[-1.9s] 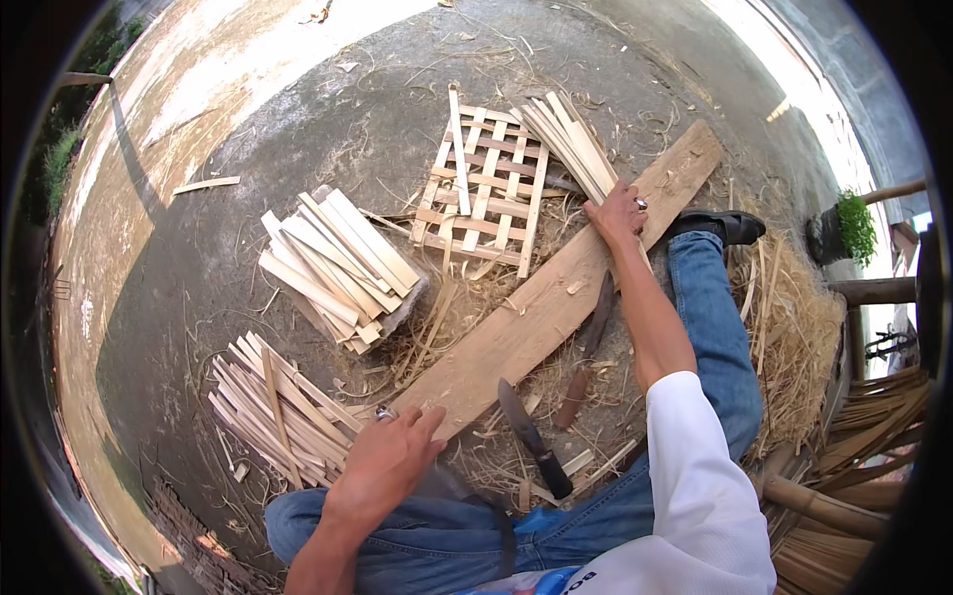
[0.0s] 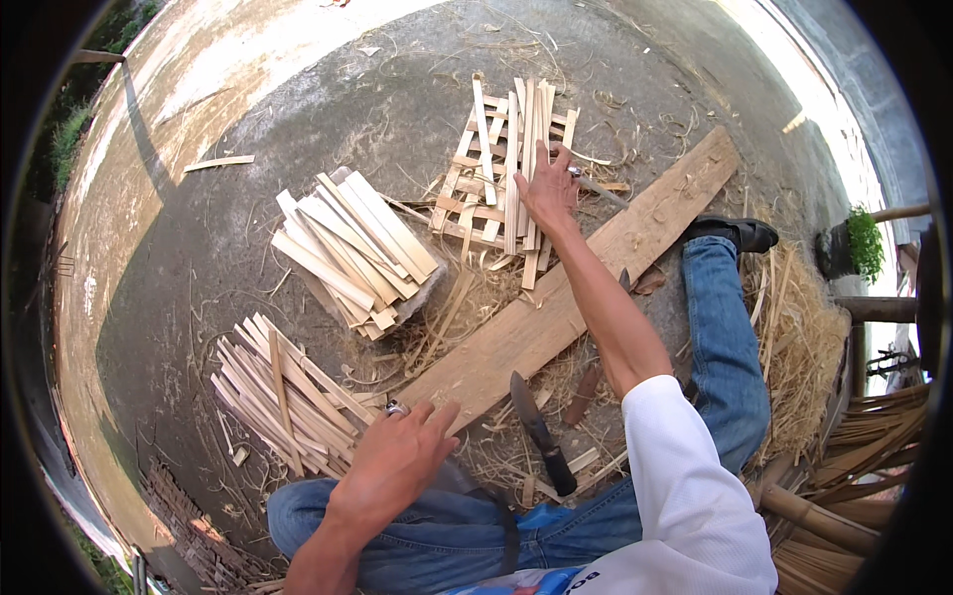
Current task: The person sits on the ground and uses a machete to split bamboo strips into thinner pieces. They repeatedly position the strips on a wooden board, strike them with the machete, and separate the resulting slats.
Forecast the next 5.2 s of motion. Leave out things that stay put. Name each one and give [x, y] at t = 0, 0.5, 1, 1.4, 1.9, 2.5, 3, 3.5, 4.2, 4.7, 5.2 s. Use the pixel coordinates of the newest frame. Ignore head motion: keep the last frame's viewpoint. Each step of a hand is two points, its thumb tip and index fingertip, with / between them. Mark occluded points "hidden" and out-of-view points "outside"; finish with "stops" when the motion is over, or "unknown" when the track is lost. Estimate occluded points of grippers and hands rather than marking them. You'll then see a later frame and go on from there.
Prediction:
left hand: [456, 444]/[451, 408] [456, 439]/[452, 406] [461, 433]/[456, 402] [462, 432]/[457, 403] [461, 433]/[458, 404] [464, 430]/[459, 400] [465, 428]/[462, 399] [468, 427]/[463, 396] [488, 420]/[483, 388] [587, 394]/[584, 360] [578, 357]/[572, 331]
right hand: [518, 180]/[537, 152] [505, 164]/[506, 163] [545, 236]/[569, 204] [527, 266]/[532, 226] [539, 240]/[543, 240] [544, 216]/[539, 215] [568, 209]/[548, 208] [562, 216]/[547, 215] [547, 242]/[541, 246] [738, 436]/[723, 423] [711, 590]/outside

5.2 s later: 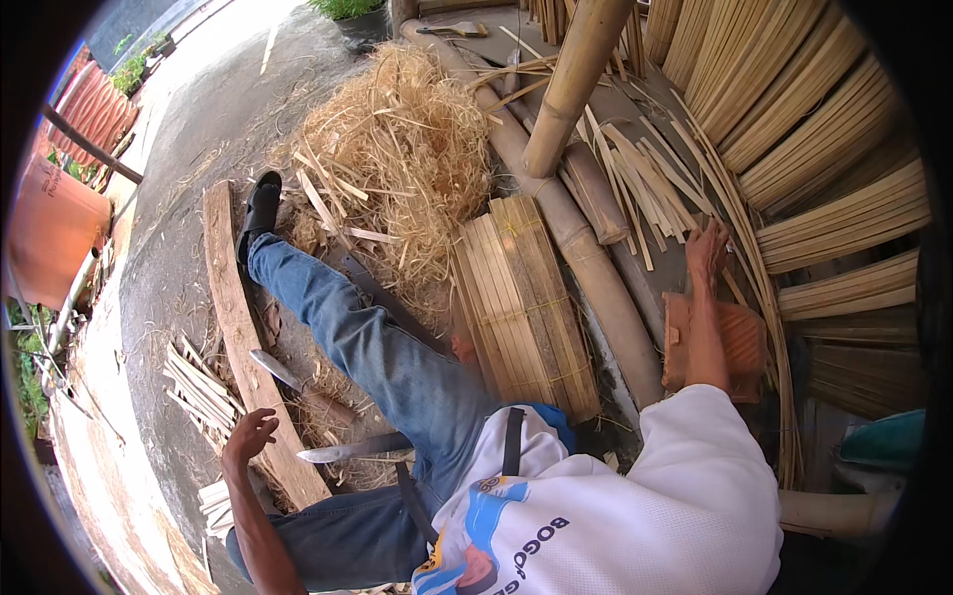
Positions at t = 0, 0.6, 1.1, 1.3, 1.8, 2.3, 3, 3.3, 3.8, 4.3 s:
long bamboo strip: hidden [740, 178] [656, 186] [589, 201] [404, 200] [309, 342] [251, 413] [233, 423] [238, 438] [294, 425]
left hand: [275, 424]/[271, 414] [277, 423]/[273, 413] [285, 416]/[281, 409] [284, 421]/[279, 410] [299, 438]/[294, 425] [304, 390]/[308, 369] [225, 454]/[229, 448] [234, 453]/[245, 451] [238, 519]/[245, 510] [322, 483]/[325, 490]
right hand: [694, 228]/[707, 220] [759, 199]/[758, 212] [667, 195]/[672, 208] [532, 155]/[548, 162] [301, 191]/[322, 188] [182, 381]/[196, 369] [272, 396]/[284, 372] [245, 385]/[268, 353] [229, 354]/[249, 325] [231, 319]/[240, 296]

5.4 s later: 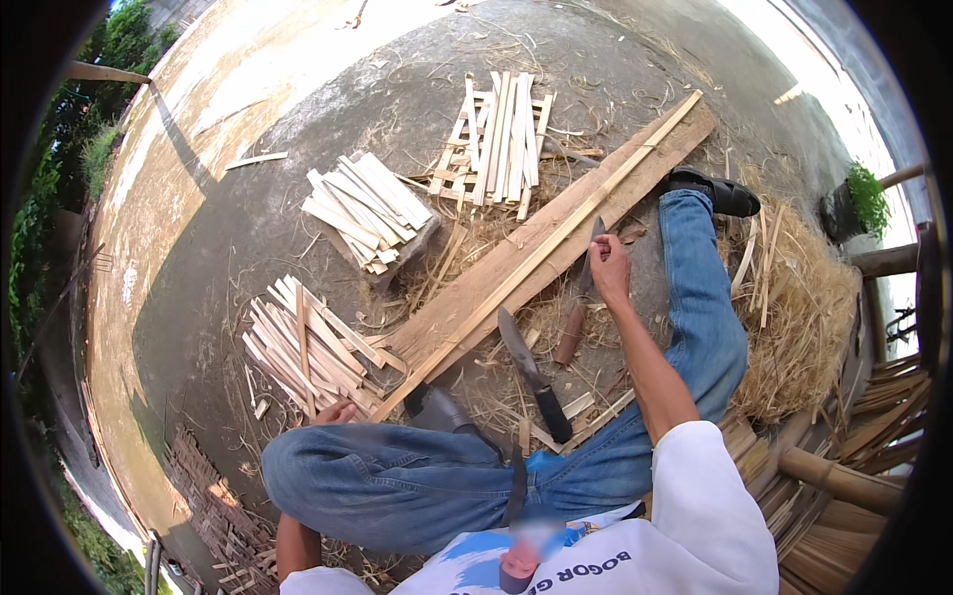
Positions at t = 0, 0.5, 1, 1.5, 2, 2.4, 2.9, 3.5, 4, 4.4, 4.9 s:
long bamboo strip: [551, 244] [540, 252] [529, 269] [537, 248] [538, 249] [537, 248] [536, 248] [546, 243] [506, 262] [489, 263] [426, 229]
flat bamboo measuring stick with one dark side: [472, 125] [471, 121] [481, 110] [439, 316] [426, 343] [434, 337] [440, 329] [439, 331] [399, 362] [368, 376] [336, 362]
left hand: [350, 407]/[348, 406] [368, 397]/[366, 391] [380, 393]/[381, 389] [384, 384]/[383, 380] [374, 387]/[385, 383] [377, 381]/[386, 378] [381, 380]/[384, 372] [371, 387]/[372, 382] [363, 394]/[342, 383] [392, 367]/[378, 350] [351, 348]/[341, 334]
right hand: [593, 244]/[597, 240] [475, 171]/[487, 160] [507, 155]/[506, 153] [513, 273]/[545, 278] [473, 301]/[505, 290] [477, 294]/[503, 276] [489, 278]/[511, 259] [480, 291]/[484, 301] [438, 323]/[440, 329] [409, 332]/[410, 336] [376, 312]/[379, 315]

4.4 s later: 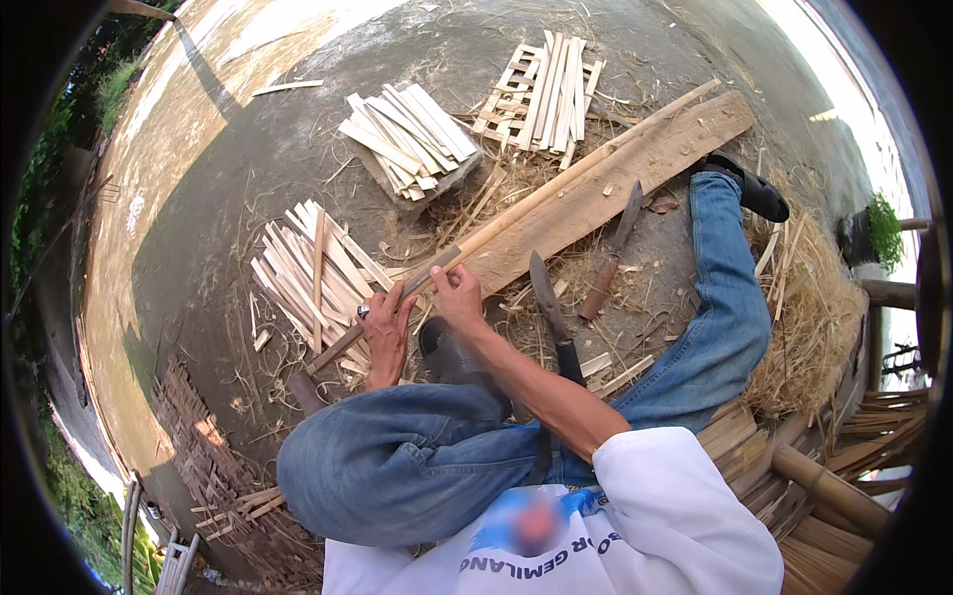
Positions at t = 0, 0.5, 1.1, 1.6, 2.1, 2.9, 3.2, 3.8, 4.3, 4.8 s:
long bamboo strip: [524, 205] [466, 162] [402, 153] [406, 155] [408, 164] [451, 167] [444, 169] [493, 114] [463, 138] [434, 178]
flat bamboo measuring stick with one dark side: [384, 308] [353, 290] [323, 280] [328, 281] [327, 290] [331, 280] [321, 278] [314, 266] [320, 267] [318, 280]
wooden block stacked with pale slats: [410, 143] [410, 143] [408, 146] [408, 146] [418, 157] [427, 175] stops
left hand: [411, 301]/[398, 283] [370, 276]/[361, 262] [336, 263]/[327, 252] [342, 265]/[333, 254] [342, 274]/[331, 263] [343, 274]/[337, 260] [339, 267]/[329, 256] [331, 257]/[325, 252] [333, 262]/[330, 256] [345, 255]/[337, 248]
right hand: [432, 266]/[431, 272] [403, 240]/[404, 245] [440, 182]/[454, 193] [439, 181]/[442, 193] [454, 196]/[454, 209] [480, 237]/[479, 254] [642, 287]/[625, 288] [687, 382]/[690, 381] [637, 397]/[644, 395] [658, 392]/[661, 389]

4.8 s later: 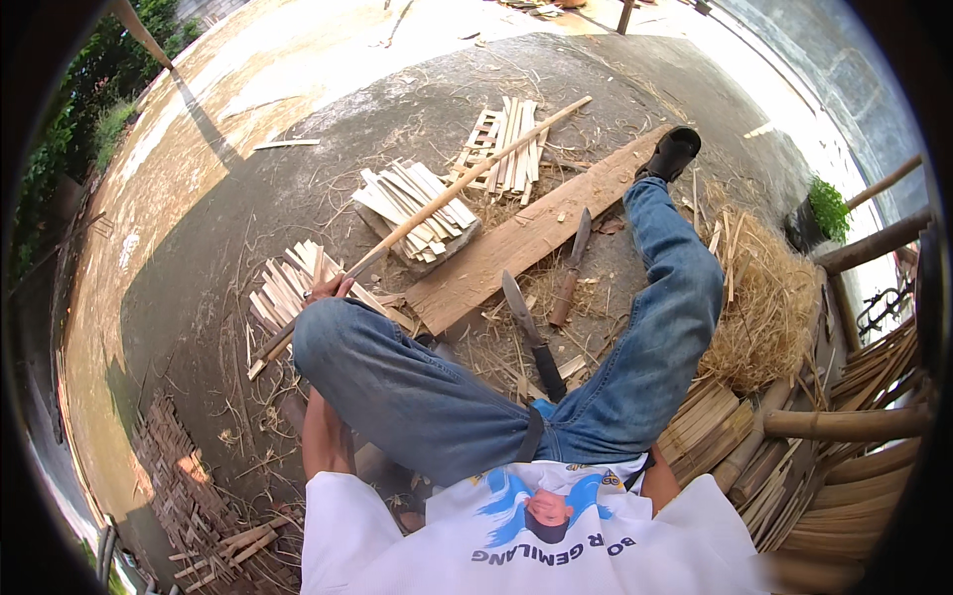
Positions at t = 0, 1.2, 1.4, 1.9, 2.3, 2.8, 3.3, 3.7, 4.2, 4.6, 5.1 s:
long bamboo strip: [417, 219] [387, 233] [390, 231] [409, 211] [406, 211] [404, 210] [403, 211] [403, 211] [398, 216] stops
curved black hand saw: hidden [765, 214] [686, 175] [454, 268] [435, 278] [416, 275] [399, 257] [398, 257] [416, 276] [419, 279] [423, 291]
left hand: [342, 283]/[333, 280] [350, 281]/[343, 286] [353, 283]/[343, 280] [364, 279]/[358, 263] [359, 272]/[351, 278] [366, 274]/[354, 284] [368, 272]/[358, 283] [368, 271]/[359, 285] stops
right hand: [635, 396]/[638, 394] [786, 296]/[771, 278] [726, 258]/[713, 246] [501, 290]/[497, 276] [478, 307]/[473, 292] [460, 306]/[454, 295] [440, 289]/[433, 276] [439, 293]/[431, 277] [458, 312]/[450, 296] [456, 313]/[450, 297] [460, 319]/[452, 305]

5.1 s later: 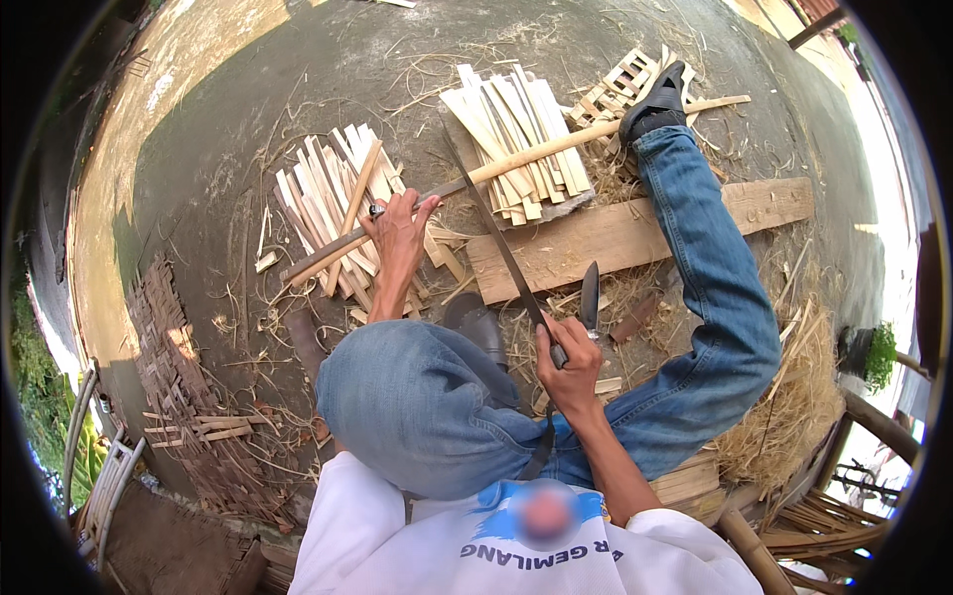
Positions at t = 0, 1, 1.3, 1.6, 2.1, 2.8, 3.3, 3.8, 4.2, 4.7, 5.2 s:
long bamboo strip: [514, 162] [531, 156] [520, 156] [530, 154] [530, 147] [615, 128] [616, 130] [568, 162] [535, 168] [561, 154] [589, 145]
flat bamboo measuring stick with one dark side: [372, 228] [388, 215] [382, 225] [386, 217] [381, 214] [396, 261] [425, 204] [357, 188] [329, 222] [412, 189] [447, 176]
curved black hand saw: [506, 256] [485, 173] [511, 260] [504, 226] [509, 244] [594, 214] [664, 247] [725, 286] [696, 267] [693, 255] [705, 260]
short bamboo piece: hidden hidden hidden hidden hidden [367, 284] [448, 257] stops
left hand: [438, 197]/[420, 206] [447, 188]/[430, 203] [438, 195]/[418, 215] [442, 189]/[423, 208] [437, 188]/[419, 204] [457, 237]/[438, 241] [483, 158]/[469, 169] [393, 189]/[392, 198] [356, 204]/[326, 201] [513, 156]/[509, 142] [536, 164]/[526, 152]
right hand: [536, 314]/[536, 293] [517, 252]/[519, 230] [542, 325]/[543, 303] [536, 297]/[535, 275] [540, 306]/[540, 285] [619, 280]/[621, 270] [685, 330]/[684, 329] [726, 377]/[718, 379] [712, 350]/[703, 356] [709, 340]/[702, 350] [716, 341]/[708, 353]

